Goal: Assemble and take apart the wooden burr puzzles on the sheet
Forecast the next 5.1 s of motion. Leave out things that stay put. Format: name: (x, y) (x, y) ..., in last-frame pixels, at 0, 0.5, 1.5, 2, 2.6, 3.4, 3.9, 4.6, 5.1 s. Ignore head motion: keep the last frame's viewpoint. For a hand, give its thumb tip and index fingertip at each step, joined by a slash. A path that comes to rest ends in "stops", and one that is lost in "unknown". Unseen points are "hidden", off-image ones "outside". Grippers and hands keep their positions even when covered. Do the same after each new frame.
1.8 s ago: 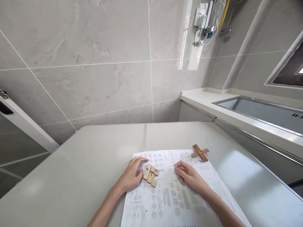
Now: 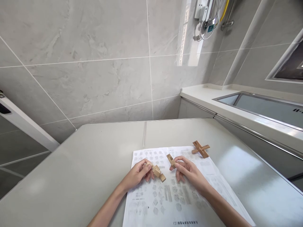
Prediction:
light notched wooden puzzle block: (172, 161) (171, 165) (172, 165) (170, 168) (169, 168) (167, 171) (165, 169) (165, 169) (166, 174)
light notched wooden puzzle block: (160, 175) (160, 175) (160, 175) (161, 170) (162, 172) (163, 170) (165, 170) (163, 172) (165, 177)
light notched wooden puzzle block: (153, 168) (156, 165) (155, 178) stops
left hand: (153, 164)/(151, 172) (154, 161)/(157, 169) (155, 167)/(155, 171) (163, 179)/(160, 164) (163, 185)/(162, 160) (163, 178)/(161, 161) (162, 174)/(164, 162) (163, 175)/(161, 161) (164, 181)/(162, 162)
right hand: (175, 162)/(173, 164) (176, 170)/(174, 170) (175, 166)/(171, 166) (174, 169)/(172, 171) (175, 167)/(171, 170) (173, 174)/(171, 174) (176, 173)/(170, 175) (172, 177)/(167, 180) (172, 177)/(169, 173)

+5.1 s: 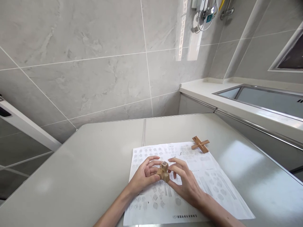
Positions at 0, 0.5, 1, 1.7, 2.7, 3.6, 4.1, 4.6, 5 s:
light notched wooden puzzle block: (164, 170) (164, 174) (155, 170) (158, 166) (143, 154) (145, 162) (149, 166) (151, 169) (152, 169)
light notched wooden puzzle block: (162, 173) (162, 176) (155, 170) (154, 165) (138, 155) (142, 158) (148, 171) (149, 175) (151, 177)
light notched wooden puzzle block: (152, 176) (152, 176) (152, 176) (152, 176) (152, 176) (154, 161) (156, 168) (155, 172) (156, 172)
left hand: (161, 177)/(160, 159) (162, 183)/(160, 164) (158, 178)/(152, 160) (153, 163)/(160, 170) (140, 152)/(145, 154) (141, 152)/(143, 162) (147, 158)/(151, 164) (150, 161)/(156, 166) (150, 164)/(156, 165)
right hand: (169, 173)/(167, 169) (169, 176)/(162, 167) (159, 169)/(149, 167) (155, 169)/(152, 155) (153, 169)/(151, 165) (156, 163)/(157, 164) (156, 165)/(158, 164) (153, 175)/(157, 168) (153, 172)/(157, 169)

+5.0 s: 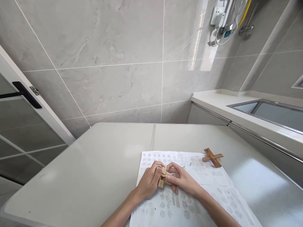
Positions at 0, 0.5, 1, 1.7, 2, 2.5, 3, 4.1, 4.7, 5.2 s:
light notched wooden puzzle block: (163, 173) (163, 173) (164, 174) (161, 178) (161, 178) (165, 172) (166, 169) (171, 157) (197, 151) (198, 152)
light notched wooden puzzle block: (161, 181) (163, 181) (163, 181) (161, 185) (161, 186) (169, 180) (169, 176) (171, 157) (197, 151) (198, 152)
light notched wooden puzzle block: (167, 177) (168, 178) (166, 178) (164, 181) (164, 182) (170, 175) (170, 172) (171, 157) (197, 151) (198, 152)
left hand: (162, 167)/(167, 169) (174, 195)/(169, 172) (163, 166)/(166, 171) (162, 168)/(158, 176) (161, 168)/(159, 177) (172, 193)/(171, 168) (172, 186)/(170, 163) (166, 171)/(164, 155) (165, 170)/(164, 161) (165, 170)/(166, 166)
right hand: (165, 176)/(168, 174) (167, 174)/(170, 174) (166, 174)/(171, 173) (163, 178)/(167, 175) (163, 175)/(166, 177) (170, 166)/(171, 173) (172, 163)/(167, 171) (175, 158)/(175, 170) (195, 148)/(194, 155) (184, 151)/(187, 157)

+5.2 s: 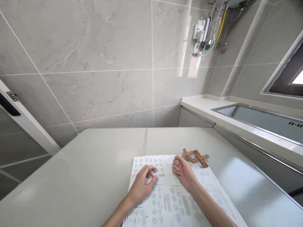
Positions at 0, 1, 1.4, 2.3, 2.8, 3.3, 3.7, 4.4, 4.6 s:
flat brown notched puzzle slat: (200, 158) (200, 157) (200, 157) (164, 177) (158, 180) (156, 177) (156, 174) (161, 172) (162, 171)
flat brown notched puzzle slat: (200, 158) (200, 157) (200, 157) (165, 178) (159, 183) (158, 179) (155, 176) (157, 175) (157, 172)
flat brown slotted puzzle slat: (200, 158) (200, 157) (200, 157) (163, 178) (157, 184) (157, 181) (156, 177) (160, 175) (161, 173)
left hand: (157, 176)/(158, 172) (156, 176)/(158, 179) (157, 176)/(159, 179) (161, 189)/(159, 168) (162, 200)/(162, 170) (164, 198)/(159, 167) (163, 193)/(156, 164) (166, 198)/(157, 162) (167, 197)/(158, 161)
right hand: (175, 155)/(178, 161) (199, 154)/(201, 168) (199, 154)/(203, 167) (161, 184)/(167, 191) (156, 192)/(168, 203) (157, 184)/(169, 200) (161, 175)/(160, 178) (164, 170)/(164, 186) (163, 168)/(165, 184)

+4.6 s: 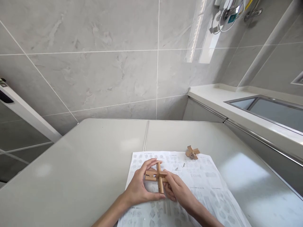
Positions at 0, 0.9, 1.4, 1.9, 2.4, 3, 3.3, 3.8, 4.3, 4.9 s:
flat brown notched puzzle slat: (162, 174) (158, 167) (137, 148) (139, 153) (136, 151) stops
flat brown notched puzzle slat: (156, 177) (157, 159) (160, 158) (159, 161) (158, 162) (158, 164) stops
flat brown slotted puzzle slat: (160, 178) (161, 157) (162, 160) (161, 162) (161, 163) (161, 165) (161, 166) (162, 165) (166, 169) (167, 168)
left hand: (166, 202)/(158, 160) (161, 171)/(158, 168) (138, 143)/(140, 146) (142, 151)/(142, 155) (139, 150)/(137, 151) (139, 150)/(137, 149) (148, 157)/(149, 160) (155, 161)/(155, 167) (155, 159)/(155, 165) (154, 157)/(155, 164)
right hand: (163, 169)/(164, 185) (165, 156)/(163, 170) (167, 156)/(163, 164) (165, 156)/(167, 171) (165, 156)/(168, 171) (164, 159)/(167, 172) (165, 160)/(168, 172) (166, 161)/(166, 166) (167, 164)/(163, 166) (167, 160)/(163, 165)

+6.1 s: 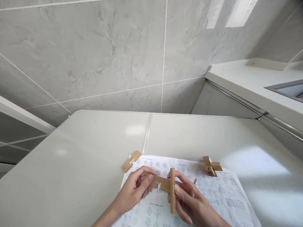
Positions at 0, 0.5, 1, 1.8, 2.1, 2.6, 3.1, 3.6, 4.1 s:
flat brown notched puzzle slat: (162, 183) (162, 184) (160, 185) (152, 172) (151, 172) (156, 177) (155, 176) (149, 164) (146, 163)
flat brown slotted puzzle slat: (173, 190) (173, 191) (175, 193) (179, 181) (168, 191) (173, 188) (165, 187) (153, 175) (149, 172)
left hand: (153, 174)/(154, 180) (152, 174)/(154, 180) (151, 176)/(152, 181) (144, 168)/(145, 174) (146, 173)/(146, 177) (153, 181)/(155, 179) (152, 180)/(154, 176) (152, 179)/(158, 168) (147, 174)/(150, 166)
right hand: (172, 183)/(166, 179) (173, 184)/(168, 184) (174, 187)/(168, 186) (180, 175)/(175, 181) (171, 184)/(167, 183) (170, 177)/(171, 174) (170, 186)/(167, 178) (168, 197)/(158, 182) (168, 197)/(158, 181)

